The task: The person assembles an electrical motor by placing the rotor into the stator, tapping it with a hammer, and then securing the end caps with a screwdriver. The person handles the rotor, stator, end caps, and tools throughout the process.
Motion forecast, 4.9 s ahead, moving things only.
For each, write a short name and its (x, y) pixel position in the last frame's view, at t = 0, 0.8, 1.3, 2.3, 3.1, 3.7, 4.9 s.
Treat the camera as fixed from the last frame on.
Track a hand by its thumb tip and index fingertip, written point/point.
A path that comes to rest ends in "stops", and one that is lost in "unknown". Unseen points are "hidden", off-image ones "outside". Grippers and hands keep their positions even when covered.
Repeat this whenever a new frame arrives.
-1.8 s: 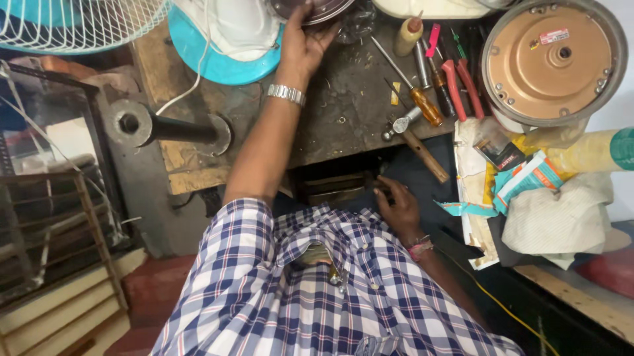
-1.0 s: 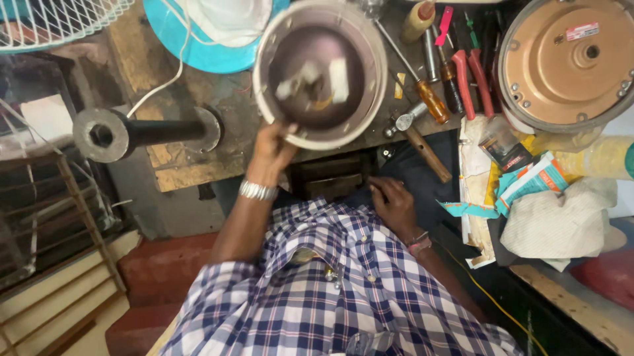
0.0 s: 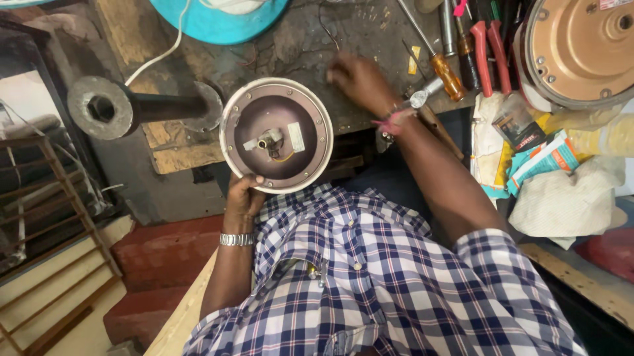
purple fan motor housing: (276, 135) (340, 97) (341, 90) (337, 82) (335, 86) stops
amber-handled screwdriver: (434, 55) (434, 55) (434, 55) (434, 55) (434, 55) (451, 66) (438, 40)
white cloth rag: (567, 202) (567, 202) (567, 202) (578, 192) (553, 189) stops
left hand: (259, 180)/(257, 150) (313, 136)/(311, 106) (305, 99)/(298, 87) (292, 95)/(281, 77) (292, 96)/(283, 79) (299, 100)/(289, 81) (303, 103)/(283, 71)
right hand: (332, 74)/(334, 65) (468, 65)/(471, 54) (466, 108)/(469, 105) (542, 206)/(545, 186) (448, 129)/(455, 113) (466, 97)/(486, 81) (438, 37)/(491, 9)

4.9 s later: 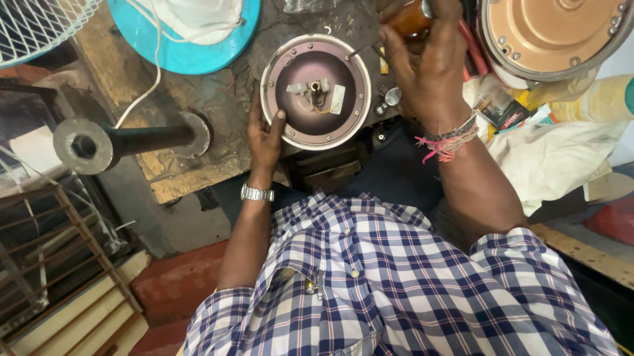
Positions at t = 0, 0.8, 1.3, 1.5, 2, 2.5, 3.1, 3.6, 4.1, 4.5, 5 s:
purple fan motor housing: (315, 92) (316, 92) (314, 86) (314, 88) (315, 90) (316, 96) (320, 91) (320, 96) (317, 105) (316, 95) (320, 97)
amber-handled screwdriver: (390, 30) (388, 27) (368, 13) (362, 23) (361, 17) (369, 57) (379, 70) (380, 64) (323, 94) (389, 32) (395, 32)
left hand: (283, 112)/(260, 85) (283, 112)/(260, 85) (278, 106)/(256, 82) (276, 105)/(254, 80) (276, 103)/(256, 77) (269, 79)/(263, 65) (277, 67)/(273, 60) (277, 68)/(273, 62) (272, 77)/(267, 66) (270, 87)/(257, 74) (279, 107)/(257, 90)
right hand: (384, 25)/outside (380, 22)/outside outside outside outside (402, 1)/(387, 14) (403, 28)/(390, 42) (396, 6)/(388, 34) (322, 90)/(322, 84) (377, 28)/outside (407, 26)/outside

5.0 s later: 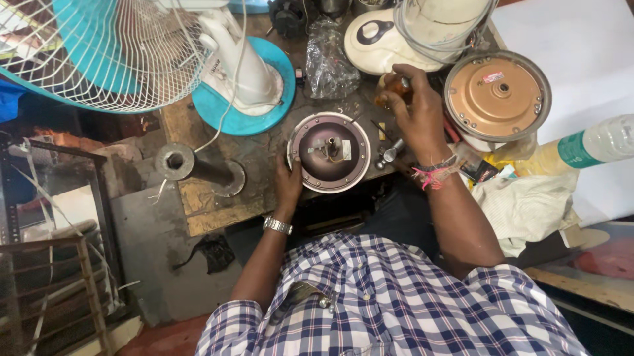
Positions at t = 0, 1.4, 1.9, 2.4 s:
amber-handled screwdriver: (382, 98) (394, 135) (394, 135) hidden
left hand: (297, 158)/(281, 146) (300, 173)/(290, 156) (291, 168)/(276, 156) (292, 173)/(271, 159)
right hand: (390, 93)/(401, 68) (421, 156)/(419, 144) (382, 118)/(378, 109) (361, 104)/(372, 91)

